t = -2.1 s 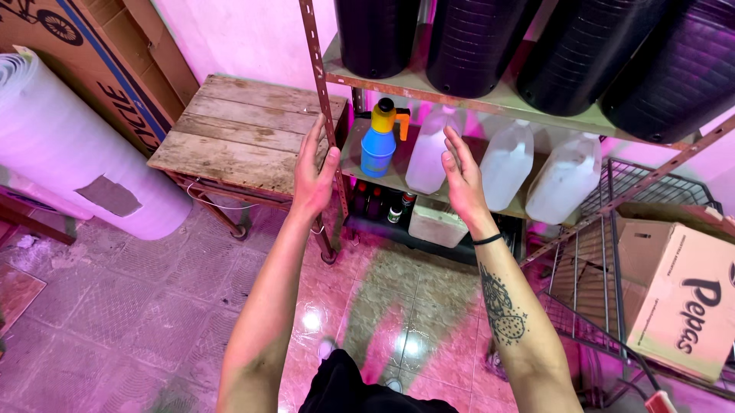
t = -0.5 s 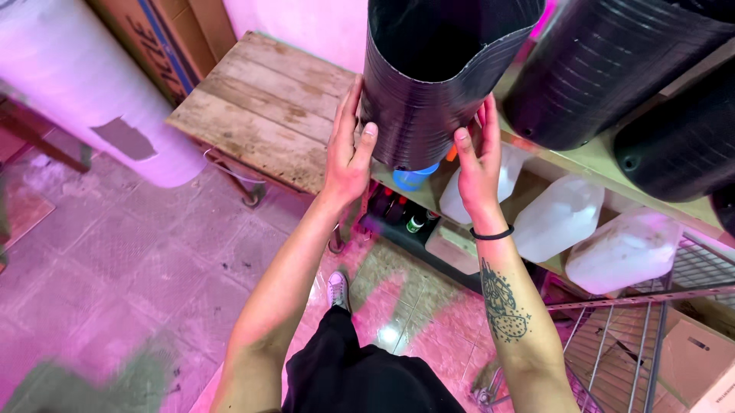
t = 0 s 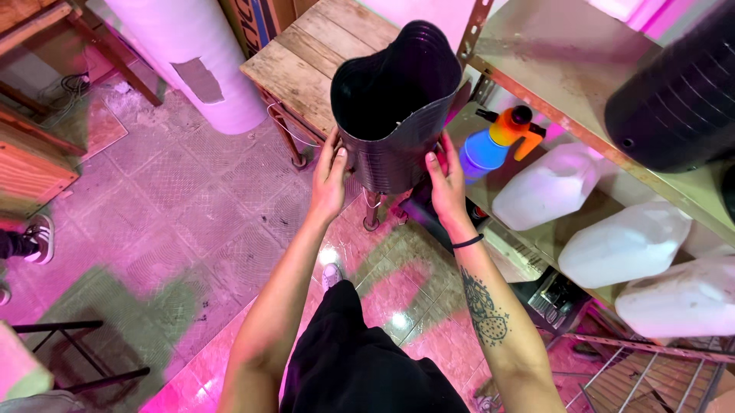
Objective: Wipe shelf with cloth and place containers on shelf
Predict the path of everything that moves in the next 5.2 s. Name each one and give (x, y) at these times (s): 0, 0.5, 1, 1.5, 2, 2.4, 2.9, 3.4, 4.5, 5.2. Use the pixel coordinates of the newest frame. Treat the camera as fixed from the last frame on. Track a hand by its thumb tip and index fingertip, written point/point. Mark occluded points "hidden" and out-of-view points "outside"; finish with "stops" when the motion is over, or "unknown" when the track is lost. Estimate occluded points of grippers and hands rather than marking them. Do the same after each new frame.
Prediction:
black plastic plant pot: (393, 109) (353, 99) (332, 42) (321, 3) (310, 2) stops
black plastic plant pot: (675, 98) (675, 98) (675, 98) (675, 98) (675, 98) (675, 98) (675, 98) (675, 98) outside (515, 149)
left hand: (340, 150)/(335, 126) (313, 120)/(311, 108) (297, 60)/(292, 49) (289, 20)/(285, 8) (272, 15)/(271, 6) (275, 56)/(279, 41) (344, 153)/(359, 125) (507, 179)/(531, 144) (653, 102)/(663, 52) (423, 172)/(431, 139)
right hand: (429, 153)/(445, 128) (373, 108)/(388, 104) (354, 36)/(361, 45) (342, 3)/(349, 4) (352, 11)/(358, 11) (383, 60)/(386, 49) (483, 189)/(488, 164) (654, 275)/(671, 244) outside (541, 215)/(559, 193)

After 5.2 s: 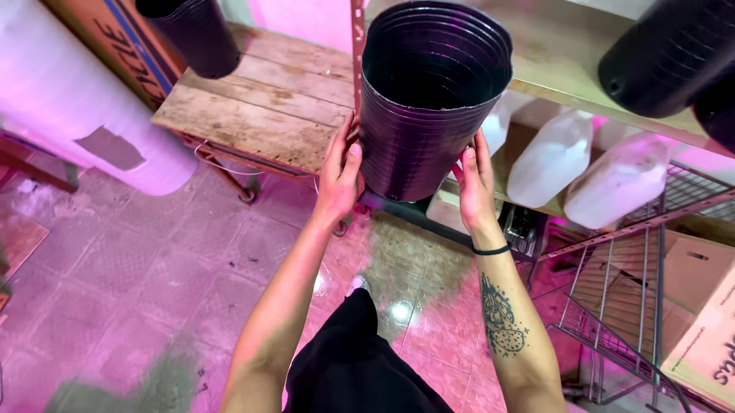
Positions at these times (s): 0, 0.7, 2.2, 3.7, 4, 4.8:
black plastic plant pot: (427, 101) (295, 120) (247, 45) stops
black plastic plant pot: (664, 60) (664, 60) (664, 60) (664, 60) (664, 60) (704, 18)
left hand: (356, 146)/(352, 115) (255, 144)/(262, 139) (199, 66)/(200, 60) (548, 129)/(563, 96) (607, 88)/(618, 49) (646, 35)/outside
right hand: (470, 150)/(478, 126) (329, 127)/(332, 121) (272, 53)/(279, 49) (696, 219)/(714, 191) (733, 165)/outside (715, 81)/outside

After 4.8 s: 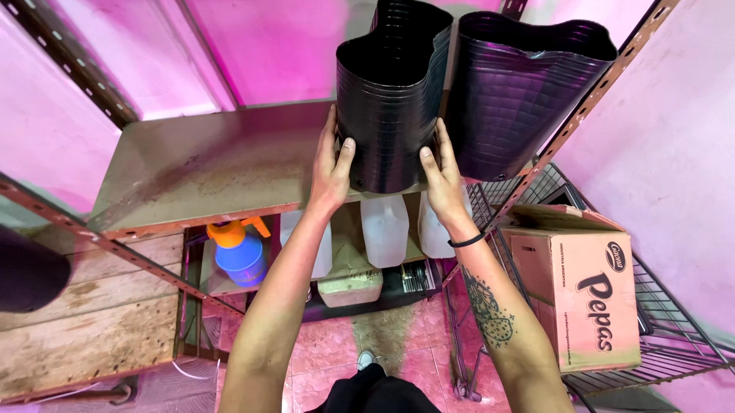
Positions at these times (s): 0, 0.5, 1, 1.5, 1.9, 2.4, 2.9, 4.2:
black plastic plant pot: (390, 101) (322, 207) (190, 308) (49, 360) outside outside outside outside
left hand: (350, 137)/(333, 105) (259, 267)/(244, 227) (135, 399)/(119, 366) outside outside outside outside (290, 346)/(304, 308)
right hand: (425, 148)/(442, 117) (372, 251)/(381, 210) (243, 329)/(244, 296) (76, 352)/(82, 332) (14, 358)/(30, 339) outside outside (481, 380)/(488, 334)

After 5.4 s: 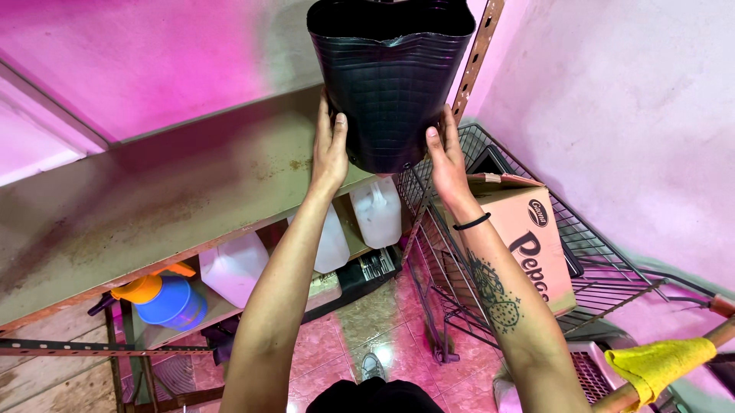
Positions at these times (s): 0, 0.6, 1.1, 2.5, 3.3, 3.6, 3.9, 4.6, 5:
black plastic plant pot: (388, 83) (386, 168) (241, 351) outside outside stops
blue and yellow pump sprayer: (163, 298) (163, 298) (163, 298) (163, 298) (163, 298) (163, 298) (163, 298) (163, 298) (178, 292)
left hand: (340, 114)/(322, 89) (309, 210)/(294, 171) outside/(176, 369) outside outside outside outside (145, 305)/(142, 294) (162, 288)/(165, 281)
right hand: (435, 128)/(450, 103) (454, 196)/(454, 163) (326, 346)/(328, 303) outside outside outside outside (200, 302)/(213, 283) (190, 279)/(206, 269)

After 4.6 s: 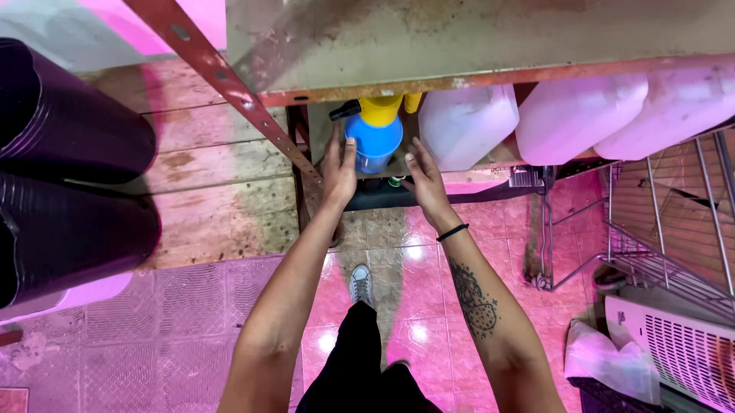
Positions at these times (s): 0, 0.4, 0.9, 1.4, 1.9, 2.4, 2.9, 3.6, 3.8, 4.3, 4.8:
blue and yellow pump sprayer: (376, 132) (378, 133) (384, 201) (300, 303) (212, 232) (156, 122) (154, 103) (154, 114) stops
left hand: (350, 136)/(335, 121) (360, 121)/(350, 114) (361, 219)/(346, 192) (279, 329)/(266, 303) (192, 255)/(187, 241) (145, 150)/(144, 143) (152, 146)/(135, 128) (172, 171)/(166, 159) (205, 212)/(202, 194) (391, 274)/(390, 253) (446, 188)/(435, 168)
right hand: (409, 154)/(417, 137) (401, 122)/(405, 116) (409, 213)/(411, 192) (328, 330)/(335, 285) (229, 243)/(246, 217) (176, 147)/(191, 123) (171, 142)/(190, 115) (213, 180)/(218, 150) (266, 228)/(264, 197) (457, 309)/(457, 275) (536, 223)/(532, 200)

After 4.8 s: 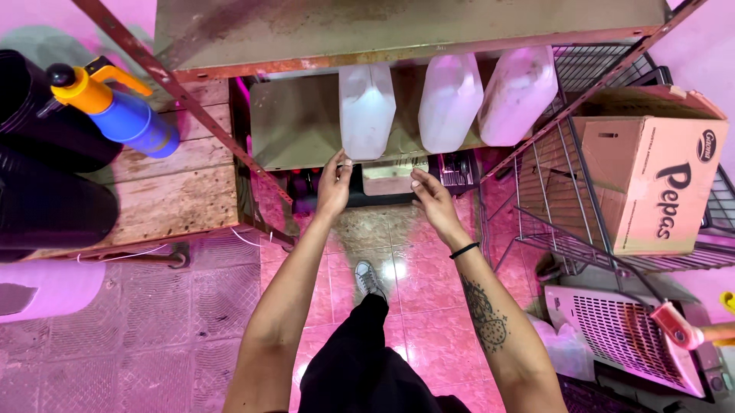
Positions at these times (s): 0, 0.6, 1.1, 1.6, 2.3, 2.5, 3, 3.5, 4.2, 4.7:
translucent white plastic jug: (366, 110) (370, 115) (364, 142) (293, 205) (188, 158) (175, 128) (169, 97) (179, 117) stops
left hand: (349, 162)/(343, 149) (347, 106)/(341, 108) (345, 164)/(337, 153) (276, 250)/(262, 228) (163, 196)/(159, 179) (151, 166)/(147, 149) (144, 132)/(140, 121) (215, 206)/(223, 195) (414, 202)/(416, 192) (439, 121)/(426, 111)
right hand: (413, 181)/(414, 167) (398, 100)/(399, 106) (400, 148)/(398, 144) (335, 221)/(331, 204) (209, 177)/(221, 159) (195, 148)/(208, 130) (186, 120)/(203, 105) (278, 214)/(276, 205) (475, 212)/(468, 198) (486, 135)/(485, 127)

